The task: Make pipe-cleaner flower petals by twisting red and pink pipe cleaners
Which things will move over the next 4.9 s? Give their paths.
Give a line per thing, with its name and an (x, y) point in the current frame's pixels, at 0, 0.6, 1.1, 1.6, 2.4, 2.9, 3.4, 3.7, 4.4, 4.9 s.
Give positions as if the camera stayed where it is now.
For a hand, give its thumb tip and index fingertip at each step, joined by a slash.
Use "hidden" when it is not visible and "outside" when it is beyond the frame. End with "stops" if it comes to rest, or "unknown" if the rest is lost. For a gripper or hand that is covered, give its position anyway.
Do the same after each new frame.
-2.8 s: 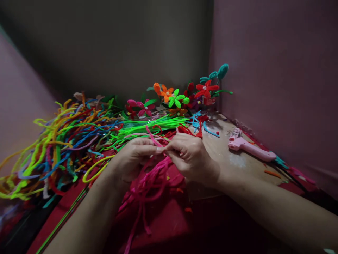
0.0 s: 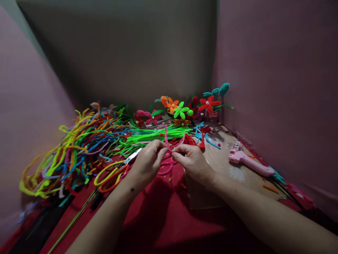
pink pipe-cleaner petal: (169, 147) (169, 149) (168, 154) (169, 158) (170, 163) (172, 162) (169, 156) stops
left hand: (168, 150)/(168, 153) (168, 152)/(164, 158) (170, 155)/(168, 160) (170, 160)/(168, 161) (173, 151)/(169, 155) (173, 151)/(170, 156) (169, 149)/(167, 153) (172, 150)/(169, 155) (170, 149)/(168, 155) (170, 148)/(168, 157)
right hand: (173, 153)/(171, 159) (172, 154)/(170, 154) (170, 157)/(173, 162) (170, 164)/(173, 166) (172, 158)/(177, 164) (172, 159)/(177, 164) (167, 162)/(174, 167) (168, 161)/(177, 168) (169, 162)/(172, 171) (169, 161)/(173, 169)

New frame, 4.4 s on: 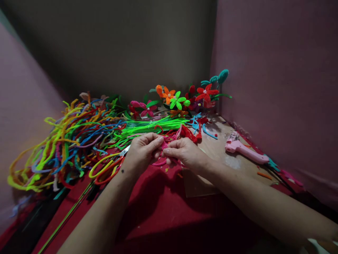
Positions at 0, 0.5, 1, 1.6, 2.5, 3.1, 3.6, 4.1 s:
pink pipe-cleaner petal: (164, 147) (165, 148) (164, 147) (165, 148) (165, 154) (173, 146) (174, 140) (171, 143)
left hand: (165, 139)/(164, 145) (165, 139)/(163, 148) (164, 136)/(161, 149) (169, 144)/(165, 151) (168, 142)/(162, 151) (168, 147)/(172, 141) (175, 153)/(176, 153) (168, 150)/(167, 154)
right hand: (164, 153)/(167, 161) (165, 152)/(169, 160) (163, 151)/(165, 159) (165, 155)/(166, 160) (165, 151)/(172, 156) (174, 139)/(176, 139) (176, 141)/(178, 142) (172, 146)/(174, 146)

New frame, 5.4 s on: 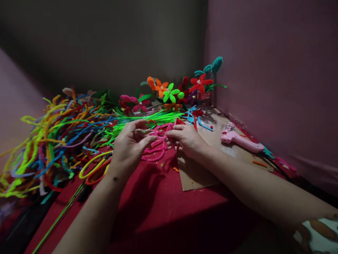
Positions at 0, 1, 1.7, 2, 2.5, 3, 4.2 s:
pink pipe-cleaner petal: (166, 135) (165, 139) (166, 140) (168, 139) (167, 143) (166, 149) (159, 137)
left hand: (158, 137)/(154, 128) (166, 144)/(165, 139) (169, 156)/(168, 134) (167, 162)/(170, 141) (166, 142)/(166, 140) (166, 145)/(161, 147) (159, 138)/(156, 138)

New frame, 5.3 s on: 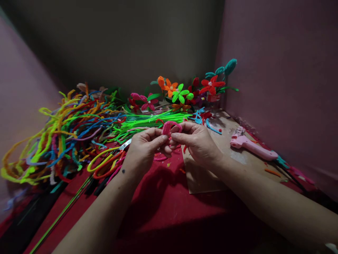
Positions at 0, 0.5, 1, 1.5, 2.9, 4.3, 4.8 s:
pink pipe-cleaner petal: (171, 131) (171, 132) (172, 132) (172, 134) (172, 132) (177, 137) (176, 137)
left hand: (170, 136)/(171, 137) (172, 139)/(171, 139) (173, 139)/(169, 136) (172, 142)/(170, 140) (169, 137)/(172, 134) (178, 145)/(174, 153) (176, 143)/(169, 151)
right hand: (172, 135)/(174, 134) (173, 137)/(174, 144) (177, 138)/(179, 145) (176, 139)/(181, 148) (167, 137)/(172, 141) (174, 127)/(179, 137) (178, 122)/(179, 132)

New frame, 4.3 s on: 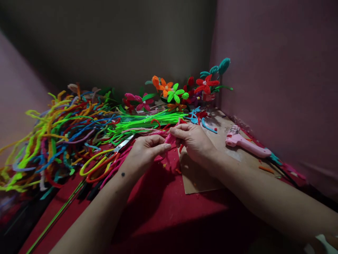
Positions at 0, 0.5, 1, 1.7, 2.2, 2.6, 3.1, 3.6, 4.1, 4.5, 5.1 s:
left hand: (173, 146)/(168, 154) (171, 144)/(164, 152) (168, 145)/(160, 153) (172, 146)/(165, 155) (169, 142)/(167, 146) (168, 141)/(167, 142) (167, 143)/(168, 144) (169, 144)/(170, 149) (169, 143)/(168, 145) (168, 142)/(167, 146) (165, 139)/(165, 142)
right hand: (168, 128)/(174, 137) (172, 122)/(174, 133) (168, 130)/(166, 133) (166, 133)/(169, 143) (167, 132)/(169, 136) (168, 135)/(174, 142) (172, 141)/(172, 143) (172, 143)/(174, 144) (172, 143)/(172, 145) (168, 140)/(171, 144) (166, 140)/(173, 144)

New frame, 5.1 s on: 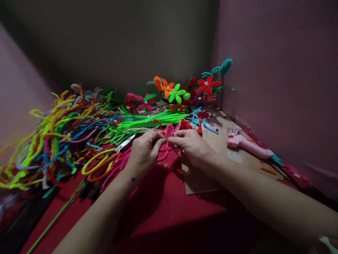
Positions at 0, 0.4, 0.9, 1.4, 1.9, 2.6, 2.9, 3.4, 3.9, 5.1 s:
pink pipe-cleaner petal: (170, 133) (177, 128) (177, 127) (168, 132) (162, 138) (161, 139) (163, 143) stops
left hand: (166, 139)/(166, 142) (176, 140)/(176, 145) (179, 149)/(175, 156) (161, 132)/(161, 130) (166, 138)/(168, 137) (169, 141)/(166, 145) (165, 136)/(164, 138) (165, 137)/(163, 144) (164, 136)/(159, 145) (161, 132)/(161, 138)
right hand: (168, 140)/(174, 144) (171, 131)/(175, 136) (175, 130)/(177, 136) (167, 138)/(172, 143) (164, 148)/(169, 152) (160, 148)/(165, 155) (162, 151)/(171, 156) (161, 153)/(170, 157) (161, 151)/(170, 157) (162, 145)/(167, 150)

